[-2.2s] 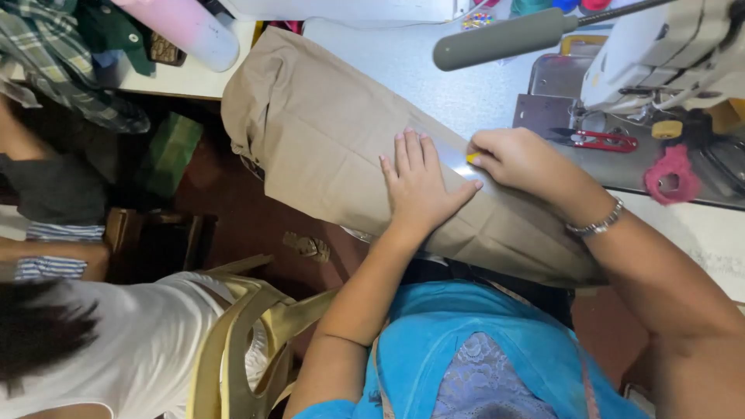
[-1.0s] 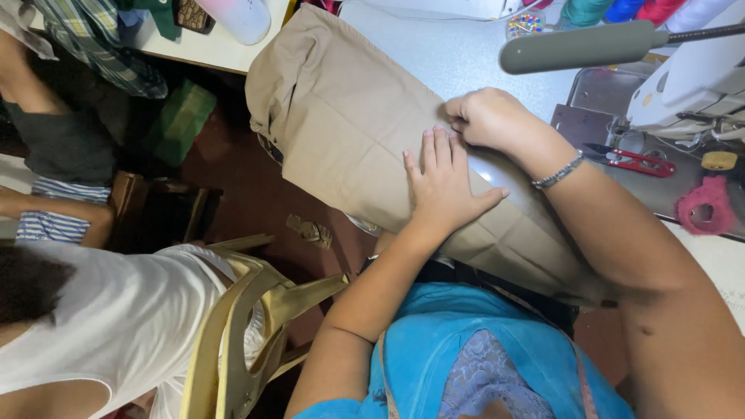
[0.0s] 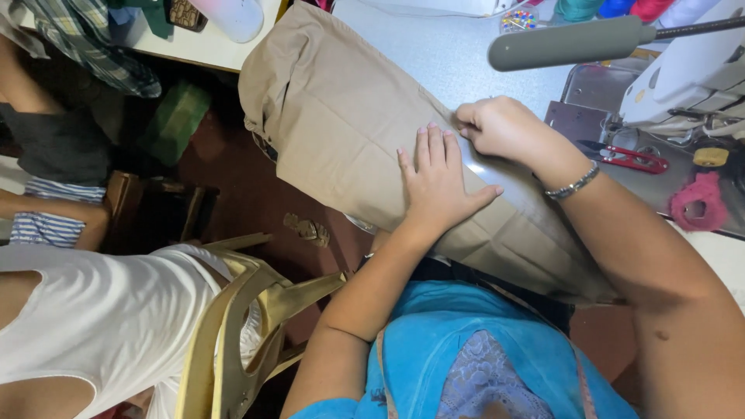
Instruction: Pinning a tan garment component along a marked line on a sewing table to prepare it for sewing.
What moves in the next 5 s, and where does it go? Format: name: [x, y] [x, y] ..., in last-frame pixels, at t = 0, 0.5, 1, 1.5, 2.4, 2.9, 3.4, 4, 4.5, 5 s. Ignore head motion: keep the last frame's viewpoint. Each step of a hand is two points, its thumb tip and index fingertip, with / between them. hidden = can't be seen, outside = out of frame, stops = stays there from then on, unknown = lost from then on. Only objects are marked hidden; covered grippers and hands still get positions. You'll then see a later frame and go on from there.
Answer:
metal ruler: [496, 180] [493, 179] [493, 179] [495, 181] [500, 184] [508, 190] [519, 200] stops
yellow tailor's chalk: hidden hidden hidden hidden hidden hidden [571, 201] [569, 220] hidden hidden
left hand: [497, 192]/[449, 134] [499, 191]/[447, 133] [497, 193]/[449, 135] [497, 192]/[449, 135] [497, 192]/[465, 136] stops
right hand: [464, 130]/[465, 132] [457, 118]/[462, 123] [455, 129]/[455, 132] [450, 127]/[452, 129] [481, 152]/[476, 153] [535, 189]/[522, 191] [573, 204]/[569, 200] [571, 222]/[568, 217] [563, 214]/[555, 221] [620, 261]/[617, 264]

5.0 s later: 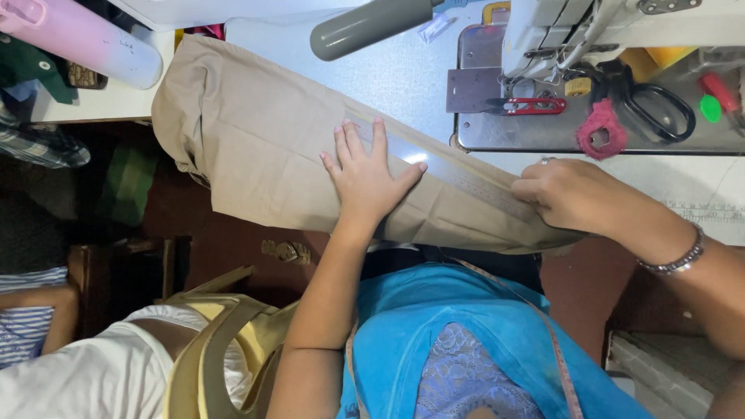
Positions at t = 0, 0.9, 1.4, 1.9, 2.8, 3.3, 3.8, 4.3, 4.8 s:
tan fabric garment: [317, 154] [317, 154] [322, 166] [310, 177] [345, 173] [336, 170] [330, 162] [327, 163] [319, 161]
metal ruler: [441, 168] [441, 172] [436, 174] [415, 171] [356, 138] [313, 117] [309, 105] [303, 97] [296, 106]
yellow tailor's chalk: hidden [577, 188] [519, 210] [512, 218] [451, 127] [420, 81] stops
left hand: [424, 166]/[377, 120] [421, 169]/[375, 123] [431, 175]/[371, 130] [406, 160]/[350, 124] [325, 116]/[277, 84] [296, 103]/[275, 79] [217, 36]/[221, 35] [225, 23]/[226, 29] [186, 25]/[183, 19]
right hand: [550, 201]/[547, 205] [581, 192]/[578, 185] [526, 213]/[524, 206] [519, 220]/[514, 217] [430, 105]/[437, 104] [358, 160]/[351, 142] [358, 155]/[350, 137] [356, 149]/[341, 129] [355, 157]/[338, 138]

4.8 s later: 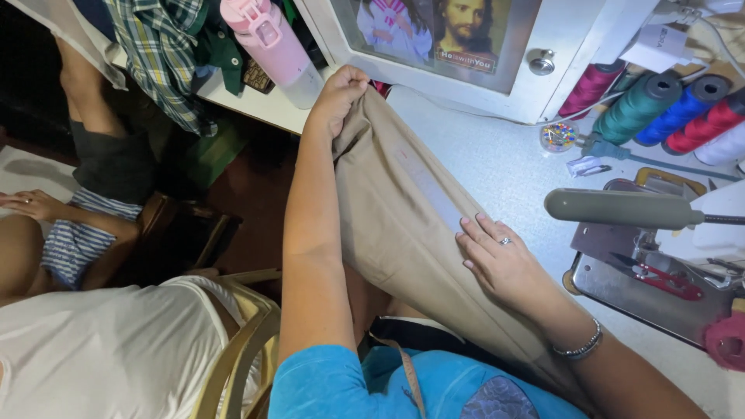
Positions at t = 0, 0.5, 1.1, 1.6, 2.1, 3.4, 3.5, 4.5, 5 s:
tan fabric garment: [421, 239] [424, 239] [422, 246] [420, 250] [429, 253] stops
metal ruler: [433, 192] [435, 191] [436, 195] [429, 182] [430, 170] [434, 172] [433, 173] [439, 183] [440, 184]
left hand: [364, 84]/[365, 81] [380, 95]/[380, 93] [394, 125]/[395, 112] [380, 115]/[388, 102] [399, 124]/[394, 113] [415, 147]/[392, 115] [413, 147]/[392, 116] [421, 162]/[387, 118] [422, 164]/[388, 118]
right hand: [467, 259]/[460, 236] [469, 257]/[462, 233] [460, 257]/[459, 233] [460, 235]/[455, 215] [459, 230]/[457, 209] [476, 232]/[472, 215] [475, 231]/[471, 214] [542, 221]/[533, 207] [568, 226]/[562, 199]

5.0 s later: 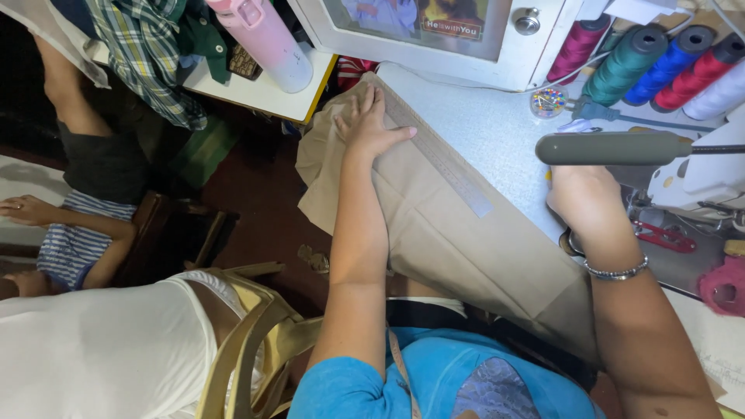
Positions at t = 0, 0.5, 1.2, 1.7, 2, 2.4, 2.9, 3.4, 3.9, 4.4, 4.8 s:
yellow tailor's chalk: [549, 176] [522, 178] [447, 153] [453, 159] [456, 163] [460, 169] [419, 127] [430, 137] [402, 111] [411, 120] [419, 128]
right hand: [562, 180]/[555, 156] [522, 181]/[537, 183] [452, 154]/[451, 156] [471, 172]/[476, 174] [492, 194]/[496, 196] [464, 171]/[465, 167] [420, 130]/[422, 129] [435, 143]/[433, 143] [400, 110]/[401, 109] [390, 91]/[385, 92] [423, 128]/[418, 127]

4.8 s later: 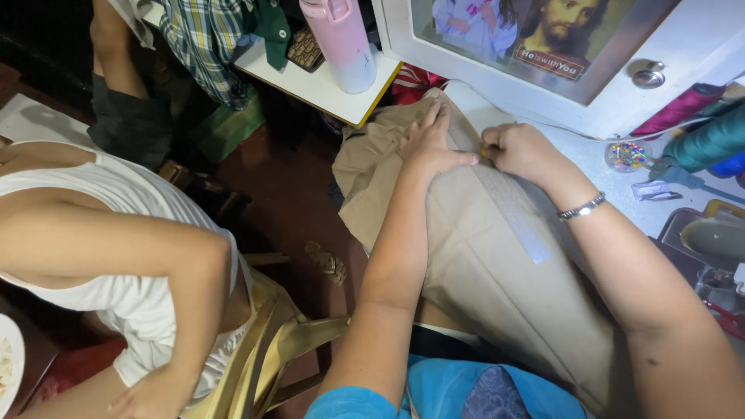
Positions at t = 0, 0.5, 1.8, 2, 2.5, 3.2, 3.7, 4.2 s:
tan fabric garment: [477, 251] [477, 251] [477, 251] [477, 251] [477, 251] [499, 267] stops
metal ruler: [496, 186] [497, 185] [501, 182] [500, 179] [502, 199] [512, 231] stops
yellow tailor's chalk: [484, 151] [466, 123] [545, 230] [558, 237] [598, 217] stops
left hand: [476, 162]/[446, 108] [477, 162]/[447, 108] [483, 156]/[452, 102] [485, 158]/[454, 103] [493, 175]/[471, 112] [545, 229]/[551, 221] [553, 225]/[562, 224] [566, 233]/[569, 230]
right hand: [489, 152]/[482, 150] [467, 123]/[461, 120] [550, 233]/[546, 233] [564, 239]/[565, 238] [570, 266]/[575, 258] [579, 336]/[581, 321] [617, 293]/[614, 287] [606, 283]/[609, 286]

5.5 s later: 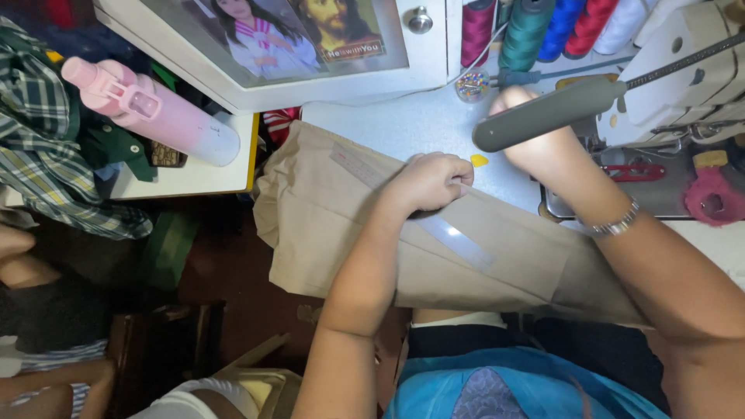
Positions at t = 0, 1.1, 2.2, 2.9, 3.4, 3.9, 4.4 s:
left hand: [465, 188]/[468, 186] [456, 182]/[465, 175] [455, 182]/[474, 178] [459, 185]/[475, 172] [452, 180]/[471, 168] [448, 181]/[467, 170] [448, 176]/[463, 166]
right hand: [494, 120]/[497, 119] [482, 199]/[494, 206] [478, 201]/[486, 204] [467, 196]/[480, 199] [467, 197]/[476, 200] [464, 200]/[473, 202] [491, 194]/[489, 180]

